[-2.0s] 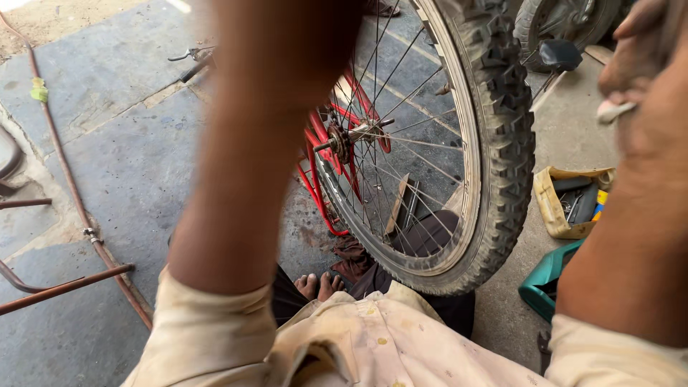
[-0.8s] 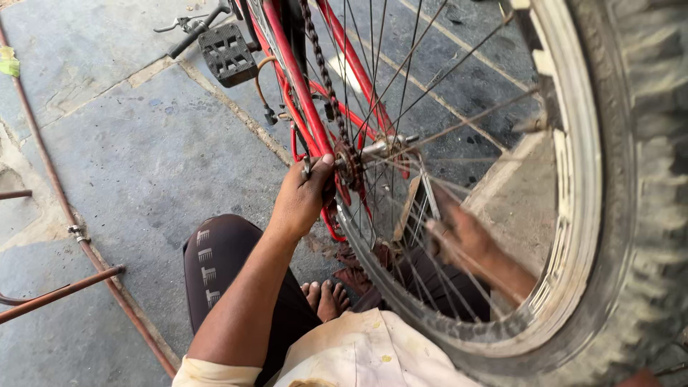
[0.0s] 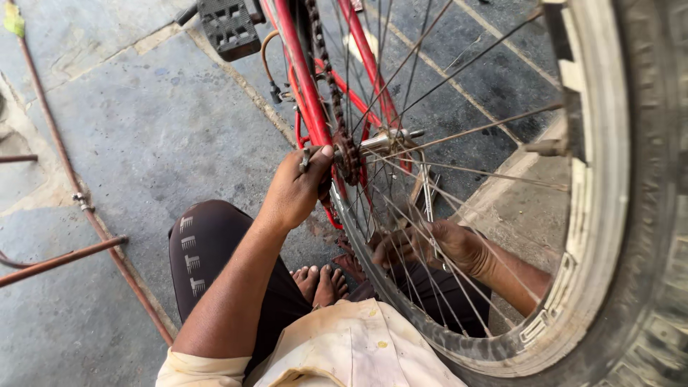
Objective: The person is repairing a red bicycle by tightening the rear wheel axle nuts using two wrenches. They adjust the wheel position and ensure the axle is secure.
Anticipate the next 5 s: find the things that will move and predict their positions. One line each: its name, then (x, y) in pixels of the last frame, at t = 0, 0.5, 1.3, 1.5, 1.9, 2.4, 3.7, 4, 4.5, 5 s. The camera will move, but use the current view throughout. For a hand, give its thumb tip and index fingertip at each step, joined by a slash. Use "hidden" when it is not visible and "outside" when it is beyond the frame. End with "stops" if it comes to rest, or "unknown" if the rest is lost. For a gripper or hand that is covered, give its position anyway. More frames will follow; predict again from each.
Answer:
bicycle rear wheel with knobby tire: (478, 145) (461, 136) (458, 140) (462, 141) (480, 148) (480, 151) (473, 161) (477, 153) (480, 153) (476, 148)
silver offset ring wrench: (428, 199) (428, 203) (423, 204) (421, 202) (423, 196) (440, 190) (417, 210) (422, 205) (492, 167) (416, 114)
left hand: (331, 146)/(326, 178) (307, 183)/(312, 182) (326, 161)/(325, 157) (322, 157)/(327, 160) (324, 156)/(326, 162) (315, 148)/(322, 173) (329, 166)/(329, 169) (306, 150)/(321, 184) (313, 153)/(321, 177) (329, 156)/(326, 170)
right hand: (425, 225)/(398, 244) (417, 206)/(408, 244) (405, 214)/(405, 245) (404, 219)/(396, 242) (402, 229)/(401, 229) (431, 219)/(427, 219) (397, 219)/(374, 250) (398, 228)/(382, 244) (441, 166)/(438, 151) (412, 143)/(414, 128)

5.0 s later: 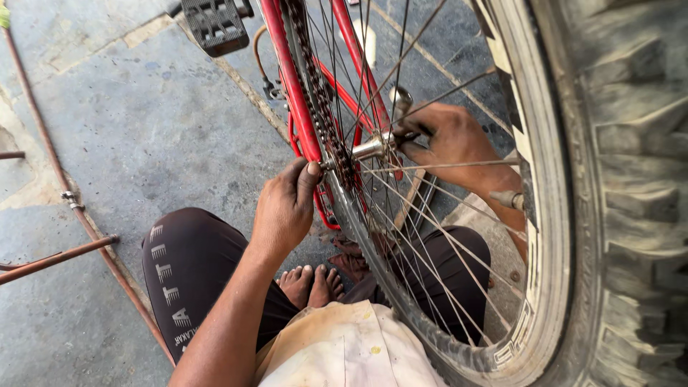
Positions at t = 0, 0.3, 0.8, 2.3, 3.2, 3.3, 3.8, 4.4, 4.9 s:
left hand: (315, 164)/(313, 176) (316, 163)/(318, 174) (321, 161)/(320, 172) (325, 164)/(314, 176) (327, 161)/(318, 184) stops
right hand: (400, 149)/(402, 134) (404, 149)/(403, 133) (410, 150)/(410, 135) (409, 142)/(409, 130) (404, 146)/(401, 120) (404, 149)/(401, 125) (403, 144)/(399, 120) (402, 145)/(405, 130) (406, 145)/(407, 120)

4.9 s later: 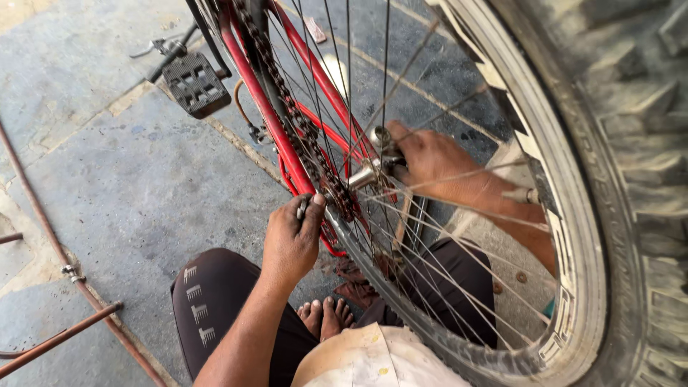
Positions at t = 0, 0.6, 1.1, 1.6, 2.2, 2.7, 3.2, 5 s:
bicycle rear wheel with knobby tire: (457, 172) (454, 174) (452, 167) (444, 151) (456, 152) (214, 257) (182, 268) outside
silver offset ring wrench: (387, 151) (382, 150) (397, 164) (426, 126) (417, 149) (316, 213) (302, 210) hidden
left hand: (321, 196)/(317, 217) (321, 196)/(319, 210) (320, 193)/(323, 213) (318, 188)/(319, 214) (318, 187)/(316, 178) (174, 242)/(174, 237) (195, 300)/(188, 281) unknown
right hand: (395, 169)/(392, 144) (393, 171)/(391, 154) (393, 166)/(389, 154) (406, 157)/(401, 152) (398, 149)/(392, 161) (284, 211)/(281, 217) (275, 215)/(275, 210) outside

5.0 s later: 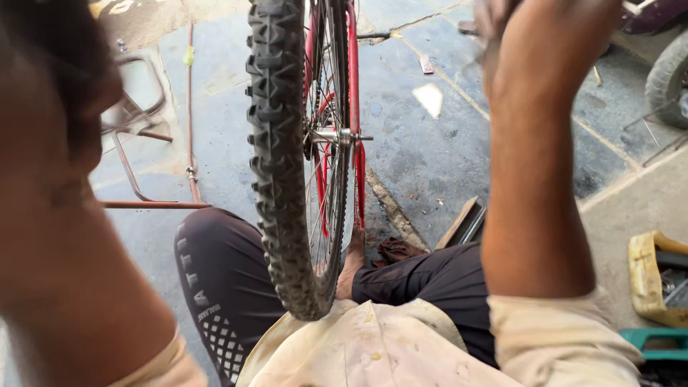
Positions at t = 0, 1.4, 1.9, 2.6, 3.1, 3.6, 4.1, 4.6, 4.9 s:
bicycle rear wheel with knobby tire: (296, 145) (255, 154) (255, 147) (289, 163) (322, 167) (306, 166) stops
silver offset ring wrench: hidden (271, 170) (287, 178) (287, 180) (288, 181) hidden hidden hidden hidden
flat open-end wrench: hidden (380, 144) (386, 143) (404, 165) (386, 151) (386, 143) (375, 157) (379, 145) (370, 151)
left hand: outside/(144, 35) (273, 199)/(273, 205) (301, 193)/(307, 197) (316, 196)/(336, 203) (310, 196)/(325, 195) stops
right hand: outside (362, 136)/(363, 144) (370, 134)/(369, 152) (398, 168)/(401, 162) (383, 155)/(387, 146) (380, 133)/(381, 130) (373, 153)/(372, 143) (366, 140)/(370, 152) (362, 155)/(374, 161)

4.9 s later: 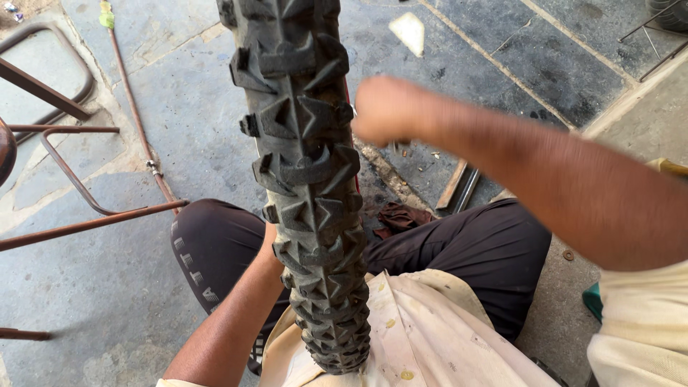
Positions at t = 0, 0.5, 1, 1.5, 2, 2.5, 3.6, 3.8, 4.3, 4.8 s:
bicycle rear wheel with knobby tire: (304, 167) (290, 154) (252, 150) (263, 139) (288, 126) (316, 122) (305, 135) (305, 135) (309, 136) (288, 130)
silver offset ring wrench: hidden hidden hidden hidden hidden (278, 170) (271, 166) stops
flat open-end wrench: (375, 124) (358, 134) (363, 89) (405, 39) (354, 107) (427, 53) (372, 116) (371, 117) (359, 124) (368, 69)
left hand: (314, 186)/(333, 189) (305, 187)/(325, 191) (278, 187)/(301, 192) (282, 187)/(305, 193) (294, 184)/(317, 192) (306, 184)/(331, 184) (306, 185)/(338, 188) (309, 184)/(337, 187) (297, 186)/(326, 189) (299, 183)/(325, 186)
right hand: (365, 129)/(380, 135) (354, 151)/(358, 148) (350, 57)/(344, 58) (393, 54)/(392, 48) (359, 112)/(349, 101) (405, 91)/(417, 78) (380, 131)/(382, 120) (378, 134)/(382, 121) (370, 152)/(375, 122) (353, 42)/(355, 42)

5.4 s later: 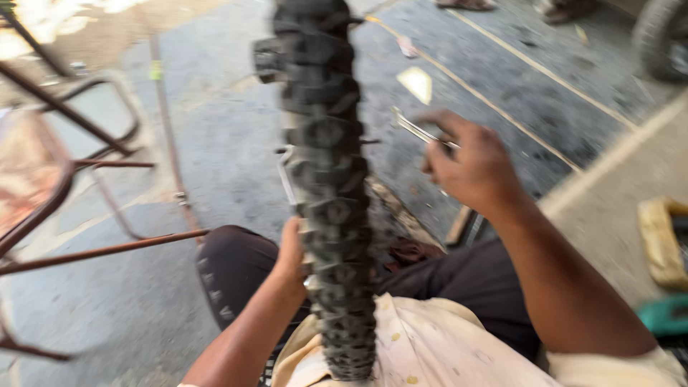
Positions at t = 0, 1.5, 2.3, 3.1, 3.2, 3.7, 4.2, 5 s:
bicycle rear wheel with knobby tire: (328, 177) (322, 173) (316, 169) (326, 170) (326, 167) (323, 170) (354, 155) (319, 167)
silver offset ring wrench: (288, 193) (285, 184) hidden (288, 187) (286, 184) (287, 187) (301, 206) (285, 183)
flat open-end wrench: (426, 133) (364, 107) (387, 93) (375, 102) (373, 103) (366, 108) (370, 137) (376, 185)
left hand: (313, 207)/(341, 214) (315, 209)/(342, 210) (314, 209)/(335, 209) (317, 210)/(342, 213) (320, 210)/(345, 212) (319, 207)/(345, 211) (320, 197)/(341, 197) (318, 209)/(336, 211)
right hand: (431, 148)/(423, 133) (351, 99)/(357, 128) (376, 89)/(371, 112) (361, 167)/(358, 165) (364, 182)/(361, 177) (354, 94)/(355, 121) (350, 112)/(346, 118) (366, 182)/(367, 175)

